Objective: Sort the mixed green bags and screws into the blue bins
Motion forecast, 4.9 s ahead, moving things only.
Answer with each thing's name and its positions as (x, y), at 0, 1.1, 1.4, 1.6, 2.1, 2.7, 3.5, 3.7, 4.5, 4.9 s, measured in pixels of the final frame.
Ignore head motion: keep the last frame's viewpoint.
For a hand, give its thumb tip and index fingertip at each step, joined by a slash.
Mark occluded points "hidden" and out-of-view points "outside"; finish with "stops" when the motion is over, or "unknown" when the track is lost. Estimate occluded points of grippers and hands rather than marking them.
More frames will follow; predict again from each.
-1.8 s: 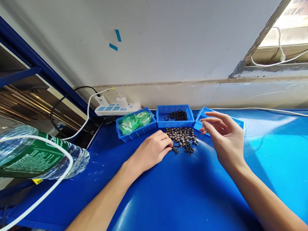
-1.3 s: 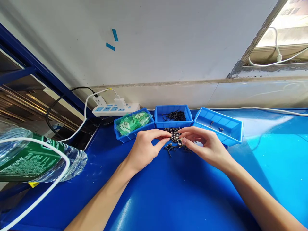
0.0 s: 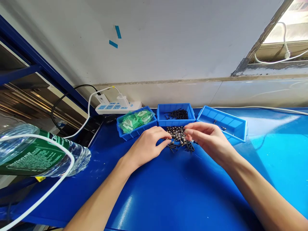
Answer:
left hand: (171, 140)/(173, 140) (174, 141)/(171, 137) (177, 144)/(175, 139) (173, 144)/(173, 143) (169, 146)/(171, 148) (168, 145)/(168, 148) (167, 145)/(168, 147) (168, 142)/(170, 145) (172, 150)/(176, 143) (170, 147)/(172, 149)
right hand: (184, 129)/(183, 129) (178, 144)/(176, 141) (179, 143)/(176, 141) (186, 132)/(182, 123) (182, 137)/(178, 133) (183, 137)/(178, 133) (183, 137)/(178, 133) (183, 136)/(178, 133) (189, 132)/(188, 111) (189, 131)/(184, 120)

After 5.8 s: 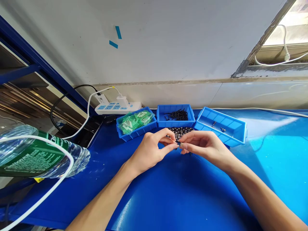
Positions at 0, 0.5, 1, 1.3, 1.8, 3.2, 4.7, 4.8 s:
left hand: (178, 145)/(176, 143) (172, 150)/(171, 152) (174, 148)/(173, 148) (177, 144)/(177, 147) (173, 148)/(173, 146) (177, 146)/(175, 147) (179, 150)/(177, 152) (179, 150)/(178, 151)
right hand: (180, 147)/(178, 145) (190, 132)/(186, 119) (182, 141)/(180, 136) (178, 148)/(177, 144) (186, 135)/(182, 128) (179, 142)/(179, 140) (200, 148)/(202, 151) (198, 148)/(200, 151)

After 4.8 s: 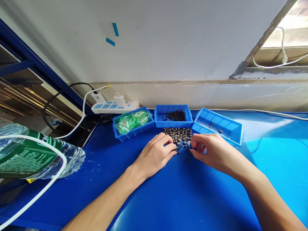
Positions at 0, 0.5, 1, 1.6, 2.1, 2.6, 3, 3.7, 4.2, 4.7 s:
left hand: (176, 151)/(175, 152) (179, 157)/(177, 153) (178, 157)/(175, 157) (176, 166)/(172, 154) (179, 166)/(172, 156) (180, 165)/(172, 157) (181, 165)/(173, 156) (179, 169)/(173, 156) (178, 165)/(173, 156) (176, 161)/(172, 154)
right hand: (194, 149)/(197, 152) (191, 148)/(185, 142) (185, 148)/(190, 147) (190, 154)/(189, 154) (185, 144)/(183, 145) (187, 142)/(186, 142) (187, 142)/(190, 143) (185, 130)/(186, 127) (190, 144)/(183, 143) (188, 147)/(181, 148)

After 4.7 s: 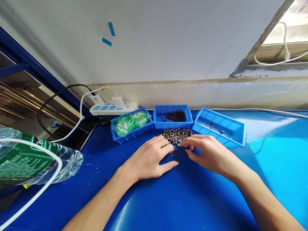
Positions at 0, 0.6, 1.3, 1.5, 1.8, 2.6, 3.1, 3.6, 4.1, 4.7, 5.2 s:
left hand: (176, 163)/(172, 156) (170, 152)/(170, 149) (170, 150)/(170, 153) (170, 150)/(169, 153) (169, 148)/(168, 151) (172, 145)/(173, 148) (174, 149)/(173, 152) (170, 149)/(170, 148) (170, 155)/(171, 155) (170, 152)/(172, 149) (170, 151)/(171, 154)
right hand: (189, 149)/(181, 150) (190, 143)/(190, 140) (183, 138)/(180, 134) (181, 141)/(178, 141) (185, 140)/(181, 140) (179, 149)/(181, 147) (176, 152)/(178, 149) (185, 133)/(187, 110) (189, 152)/(182, 152) (188, 150)/(186, 149) (191, 146)/(191, 144)

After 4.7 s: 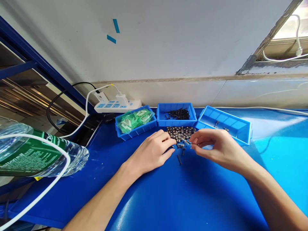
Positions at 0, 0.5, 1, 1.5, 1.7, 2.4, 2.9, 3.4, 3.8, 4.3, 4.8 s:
left hand: (173, 149)/(175, 146) (173, 148)/(174, 152) (179, 146)/(180, 147) (178, 144)/(178, 142) (179, 148)/(180, 143) (180, 149)/(179, 151) (177, 144)/(182, 145) (179, 148)/(174, 140) (180, 143)/(172, 145) (188, 160)/(189, 160) (179, 155)/(186, 156)
right hand: (192, 147)/(189, 147) (195, 144)/(195, 142) (189, 135)/(187, 132) (180, 149)/(178, 145) (183, 148)/(184, 146) (189, 134)/(185, 130) (187, 139)/(184, 137) (182, 150)/(177, 145) (183, 151)/(183, 148) (195, 127)/(191, 117) (195, 128)/(191, 122)

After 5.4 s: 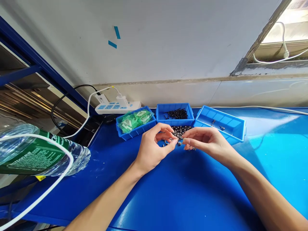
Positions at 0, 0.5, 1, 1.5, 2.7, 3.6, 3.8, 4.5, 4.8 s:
pile of small metal screws: (180, 132) (180, 132) (180, 132) (180, 132) (180, 132) (180, 132) (180, 132) (179, 139) (179, 142)
left hand: (178, 141)/(172, 133) (172, 135)/(174, 133) (171, 137)/(176, 136) (168, 137)/(172, 137) (169, 133)/(173, 131) (168, 154)/(162, 134) (168, 149)/(163, 135) (175, 140)/(173, 129) (176, 140)/(177, 130)
right hand: (181, 142)/(181, 141) (188, 129)/(185, 114) (189, 149)/(181, 146) (188, 145)/(186, 138) (181, 141)/(177, 136) (179, 137)/(179, 136) (183, 122)/(183, 109) (189, 139)/(181, 131) (187, 137)/(178, 129)

